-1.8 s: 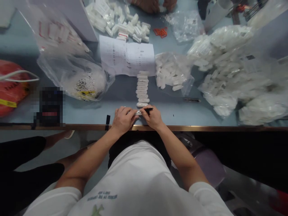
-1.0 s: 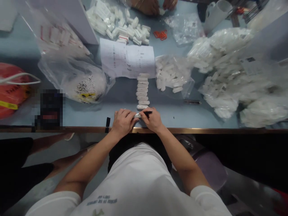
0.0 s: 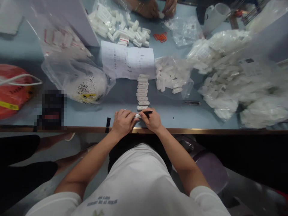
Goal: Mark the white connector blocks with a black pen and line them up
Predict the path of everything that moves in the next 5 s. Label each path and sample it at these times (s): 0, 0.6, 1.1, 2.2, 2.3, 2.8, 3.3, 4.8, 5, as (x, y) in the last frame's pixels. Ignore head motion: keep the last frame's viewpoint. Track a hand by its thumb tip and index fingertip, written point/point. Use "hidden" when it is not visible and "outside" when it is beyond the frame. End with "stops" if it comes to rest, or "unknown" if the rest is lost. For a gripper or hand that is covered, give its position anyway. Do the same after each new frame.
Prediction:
black pen: (147, 112) (147, 113) (145, 114) (153, 119) (153, 119) (152, 120) (147, 121) (143, 122) (144, 122)
left hand: (138, 118)/(136, 115) (137, 119)/(136, 115) (137, 118)/(135, 115) (123, 112)/(123, 113) (122, 112)/(122, 113) (120, 112)/(120, 113) (119, 112)/(120, 112) (133, 116)/(133, 117) (133, 116)/(134, 117)
right hand: (139, 113)/(140, 114) (139, 113)/(139, 114) (137, 113)/(138, 115) (149, 116)/(145, 111) (149, 116)/(145, 111) (148, 117)/(148, 119) (144, 116)/(142, 113) (142, 117)/(142, 116) (143, 117)/(142, 117)

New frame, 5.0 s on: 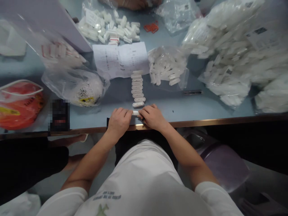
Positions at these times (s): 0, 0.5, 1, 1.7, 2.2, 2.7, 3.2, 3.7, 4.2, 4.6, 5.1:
left hand: (130, 114)/(131, 115) (129, 114)/(131, 115) (131, 114)/(132, 114) (131, 114)/(131, 115) (127, 116)/(132, 115) (117, 109)/(119, 108) (118, 110)/(118, 112) (125, 113)/(128, 113) (129, 114)/(133, 110) stops

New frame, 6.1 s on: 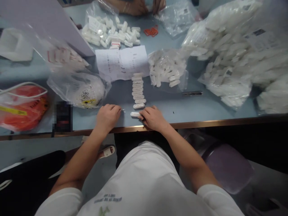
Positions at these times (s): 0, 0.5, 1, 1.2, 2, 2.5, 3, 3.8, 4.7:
left hand: (120, 110)/(121, 110) (123, 112)/(125, 112) (132, 114)/(133, 114) (132, 114)/(133, 114) (129, 116)/(132, 113) (122, 113)/(123, 114) (130, 114)/(132, 113) (135, 115)/(136, 115) (132, 118)/(137, 116)

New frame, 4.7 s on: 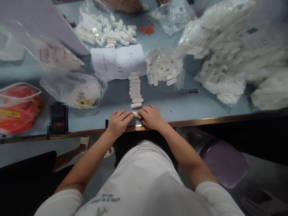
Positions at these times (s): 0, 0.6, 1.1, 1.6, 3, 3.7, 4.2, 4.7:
black pen: (140, 119) (141, 118) (142, 117) (143, 115) (134, 113) (134, 111) (145, 107) hidden
left hand: (130, 117)/(135, 116) (86, 97)/(87, 96) unknown
right hand: (138, 116)/(138, 114) (138, 115)/(139, 114) (138, 115)/(139, 114) (138, 116)/(139, 112) (127, 113)/(126, 114) (125, 114)/(126, 113) (139, 110)/(138, 109) (139, 114)/(135, 114)

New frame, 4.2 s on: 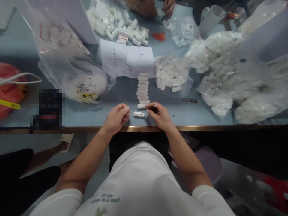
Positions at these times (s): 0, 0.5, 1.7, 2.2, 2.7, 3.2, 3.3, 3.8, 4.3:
left hand: (130, 109)/(128, 112) (138, 117)/(136, 113) (138, 117)/(136, 114) (127, 105)/(129, 108) (126, 105)/(137, 108) (128, 107)/(139, 108) (129, 107)/(139, 108) (127, 107)/(128, 110) (136, 116)/(135, 112)
right hand: (148, 111)/(147, 109) (146, 115)/(141, 114) (146, 120)/(140, 115) (149, 117)/(141, 112) (136, 118)/(133, 117) (137, 117)/(135, 116) (138, 117)/(135, 116) (149, 114)/(143, 114) (145, 116)/(143, 117)

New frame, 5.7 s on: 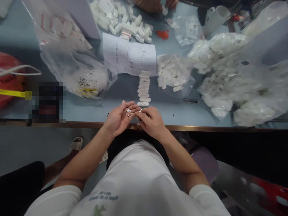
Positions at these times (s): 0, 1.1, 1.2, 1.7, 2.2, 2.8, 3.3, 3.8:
left hand: (125, 100)/(134, 103) (127, 104)/(128, 107) (131, 108)/(130, 109) (136, 114)/(135, 110) (137, 114)/(136, 111) (128, 103)/(130, 103) (122, 96)/(134, 101) (127, 100)/(136, 101)
right hand: (141, 116)/(136, 115) (151, 111)/(149, 109) (149, 111)/(147, 110) (145, 112)/(141, 112) (144, 115)/(140, 113) (149, 114)/(142, 109) (139, 116)/(134, 115) (136, 115)/(134, 114)

